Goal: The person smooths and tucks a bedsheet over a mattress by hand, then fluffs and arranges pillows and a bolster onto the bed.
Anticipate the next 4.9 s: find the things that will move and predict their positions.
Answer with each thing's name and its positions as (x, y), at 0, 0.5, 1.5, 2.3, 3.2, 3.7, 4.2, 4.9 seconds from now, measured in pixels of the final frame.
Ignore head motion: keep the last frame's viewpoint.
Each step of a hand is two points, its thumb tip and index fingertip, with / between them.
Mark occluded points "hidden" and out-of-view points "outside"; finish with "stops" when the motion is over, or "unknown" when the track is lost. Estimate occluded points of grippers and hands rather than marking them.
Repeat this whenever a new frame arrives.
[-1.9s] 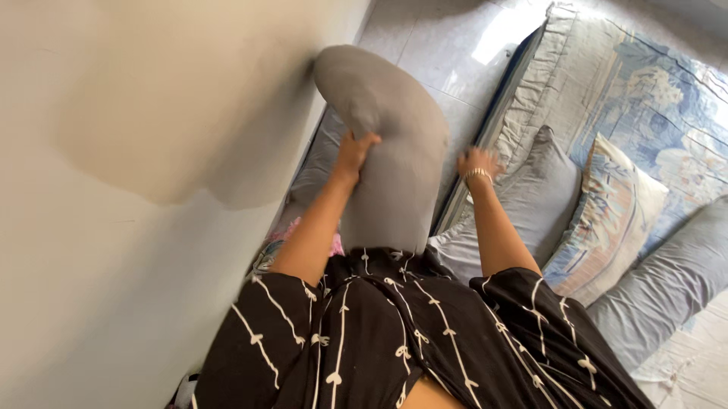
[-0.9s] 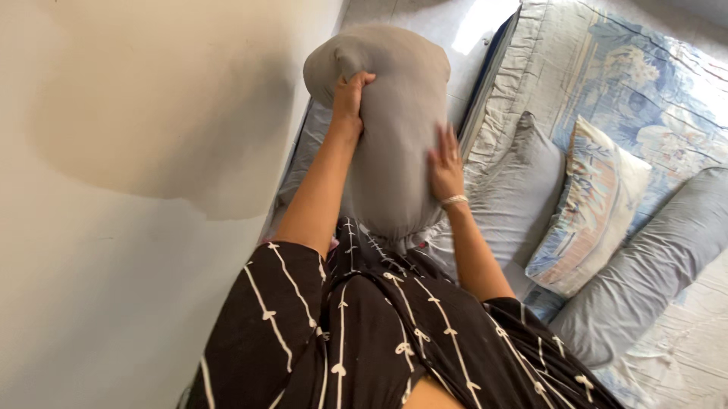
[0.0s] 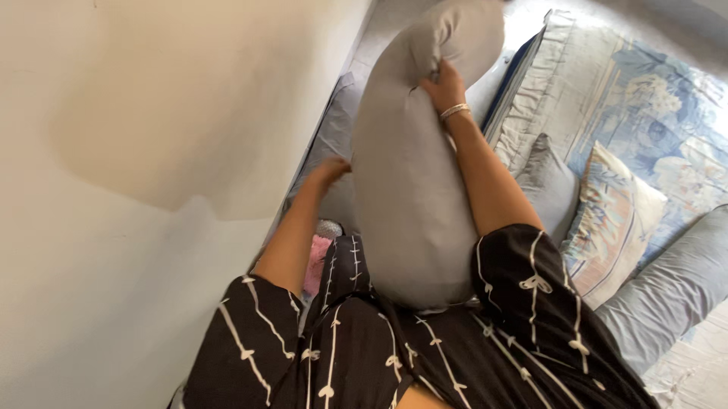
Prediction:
long gray bolster: (412, 153) (414, 108) (402, 163) (393, 117) (413, 144) (405, 163) (394, 135) (428, 189)
left hand: (349, 160)/(343, 162) (397, 88)/(382, 94) (385, 189)/(383, 180) (371, 121)/(373, 115) (381, 182)/(364, 166) (392, 160)/(392, 148) (363, 109)/(362, 103) (431, 171)/(431, 169)
right hand: (419, 80)/(429, 65) (386, 162)/(384, 139) (423, 70)/(437, 48) (427, 145)/(435, 116) (476, 98)/(465, 100) (428, 143)/(438, 117) (443, 128)/(448, 108) (479, 193)/(456, 200)

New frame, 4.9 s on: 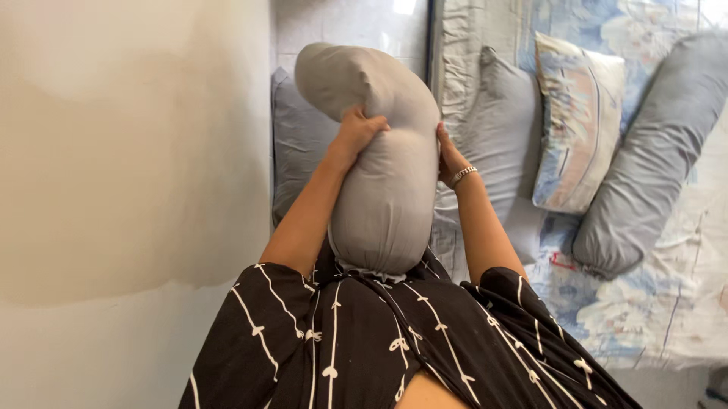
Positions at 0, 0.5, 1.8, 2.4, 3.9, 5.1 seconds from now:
long gray bolster: (392, 142) (573, 161) (592, 176) stops
gray rectangular pillow: (305, 148) (305, 148) (305, 148) (305, 148) (325, 156) (308, 128)
left hand: (385, 122)/(385, 120) (565, 179)/(569, 164) (363, 201)/(358, 196) (336, 204)/(334, 206) (306, 153)/(312, 148) (273, 136)/(278, 127)
right hand: (441, 124)/(425, 141) (635, 169)/(594, 158) (411, 175)/(405, 175) (365, 174)/(362, 176) (371, 112)/(389, 104) (396, 116)/(402, 118)

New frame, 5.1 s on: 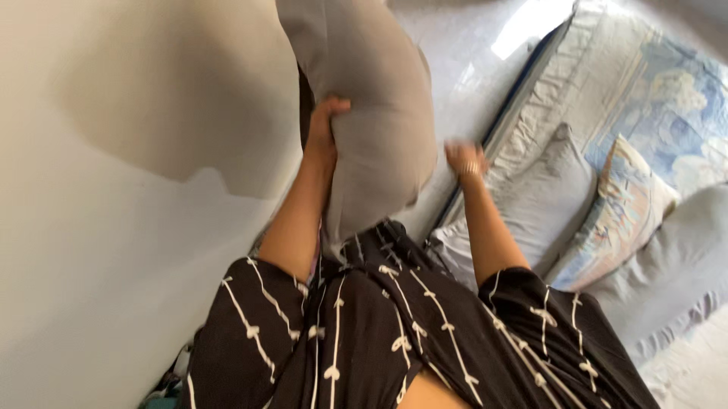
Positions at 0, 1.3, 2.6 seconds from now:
gray rectangular pillow: (375, 114) (354, 121) (383, 152)
left hand: (343, 105)/(349, 99) (314, 158)/(325, 136) (329, 113)/(358, 114)
right hand: (456, 143)/(459, 148) (447, 154)/(442, 152) (378, 137)/(374, 108)

